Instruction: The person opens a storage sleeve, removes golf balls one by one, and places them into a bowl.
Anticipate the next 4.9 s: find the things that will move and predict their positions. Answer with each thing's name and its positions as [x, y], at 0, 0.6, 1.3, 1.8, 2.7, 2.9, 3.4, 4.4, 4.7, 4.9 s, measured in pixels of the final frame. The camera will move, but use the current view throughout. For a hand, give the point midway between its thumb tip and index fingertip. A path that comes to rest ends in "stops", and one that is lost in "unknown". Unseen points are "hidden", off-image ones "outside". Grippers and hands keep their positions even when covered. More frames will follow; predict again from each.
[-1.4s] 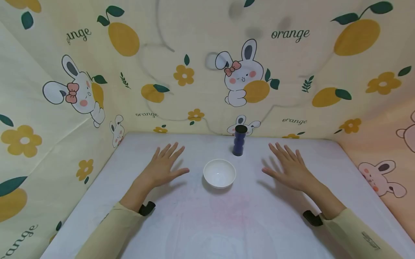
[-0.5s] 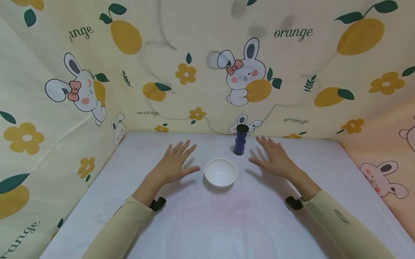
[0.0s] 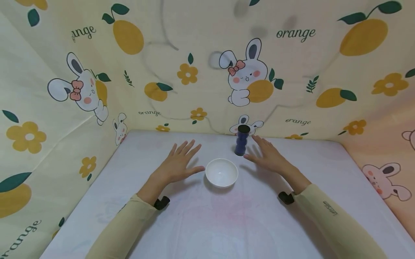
clear plastic storage sleeve: [242, 141] [242, 141] [241, 141] [241, 142] [238, 146] [238, 148] [240, 153] [242, 161] stops
black sleeve cap: [244, 129] [244, 129] [243, 129] [243, 129] [234, 137] [233, 139] [230, 146] [228, 155] stops
blue golf ball: [243, 136] [243, 136] [243, 136] [243, 137] [236, 143] [236, 145] [236, 151] [234, 158] stops
blue golf ball: [241, 142] [241, 142] [241, 143] [241, 143] [238, 148] [239, 150] [242, 154] [242, 162] stops
blue golf ball: [241, 149] [241, 149] [239, 149] [240, 149] [240, 153] [242, 154] [247, 158] [251, 165] stops
right hand: [253, 145] [249, 143] [245, 144] [244, 143] [242, 149] [242, 149] [243, 154] [246, 163] stops

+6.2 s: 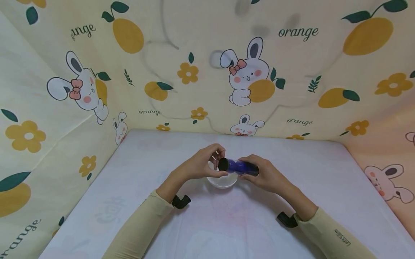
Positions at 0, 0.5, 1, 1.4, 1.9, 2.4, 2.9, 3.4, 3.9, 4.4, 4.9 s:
clear plastic storage sleeve: [239, 167] [239, 168] [240, 165] [240, 165] [241, 165] [240, 165] [242, 164] [244, 164] [248, 164] stops
black sleeve cap: [224, 165] [223, 166] [224, 161] [224, 161] [224, 160] [224, 160] [222, 157] [216, 153] [210, 151] [204, 150] [200, 153]
blue golf ball: [231, 166] [231, 167] [232, 163] [231, 163] [232, 162] [231, 162] [231, 161] [234, 161] [238, 162] stops
blue golf ball: [241, 168] [241, 168] [241, 166] [241, 166] [242, 165] [242, 165] [242, 164] [245, 165] [248, 165] stops
blue golf ball: [250, 169] [250, 170] [250, 168] [250, 168] [252, 167] [252, 167] [252, 166] [255, 167] [258, 168] stops
left hand: [228, 167] [228, 168] [230, 164] [229, 164] [230, 164] [229, 163] [226, 159] [221, 155] [214, 151] [208, 151] [204, 153]
right hand: [243, 170] [243, 171] [244, 169] [244, 169] [245, 167] [245, 167] [245, 167] [248, 167] [252, 167] [254, 168] [254, 169]

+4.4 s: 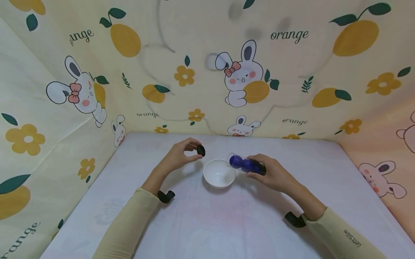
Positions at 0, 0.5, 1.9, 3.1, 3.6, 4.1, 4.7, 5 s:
black sleeve cap: [201, 150] [197, 153] [193, 160] hidden hidden [189, 158] stops
left hand: [205, 151] [202, 153] [196, 157] [216, 157] [224, 161] stops

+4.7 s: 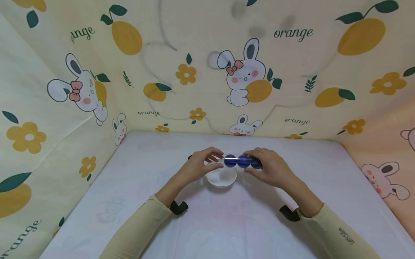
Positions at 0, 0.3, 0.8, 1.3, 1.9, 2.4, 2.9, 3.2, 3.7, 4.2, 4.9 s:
blue golf ball: [230, 161] [230, 161] [230, 160] [228, 160] [224, 160] [223, 160] [219, 160] [218, 161] [217, 165] [218, 168] [225, 176]
left hand: [227, 160] [227, 160] [227, 160] [227, 161] [227, 161] [226, 161] [223, 161] [221, 162] [221, 166] [221, 168] [223, 162]

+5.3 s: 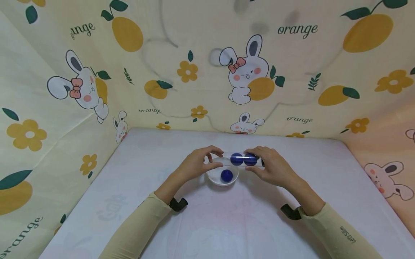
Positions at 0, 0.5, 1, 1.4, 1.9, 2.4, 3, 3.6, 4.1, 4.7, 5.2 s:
blue golf ball: [237, 159] [231, 160] [224, 161] [224, 160] [222, 159] [219, 159] [218, 161] [216, 165] [217, 166] [216, 173] [216, 173]
blue golf ball: [250, 160] [245, 160] [237, 161] stops
left hand: [227, 159] [227, 160] [227, 161] [227, 161] [226, 160] [223, 160] [221, 162] [221, 165] [220, 166] [222, 161] [229, 160]

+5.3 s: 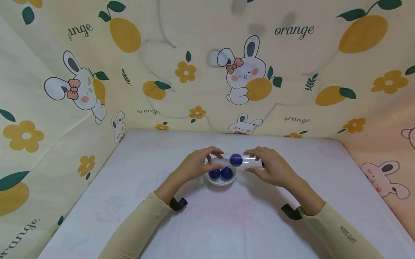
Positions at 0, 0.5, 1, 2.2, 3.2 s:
blue golf ball: [236, 160] [228, 160] [222, 160] stops

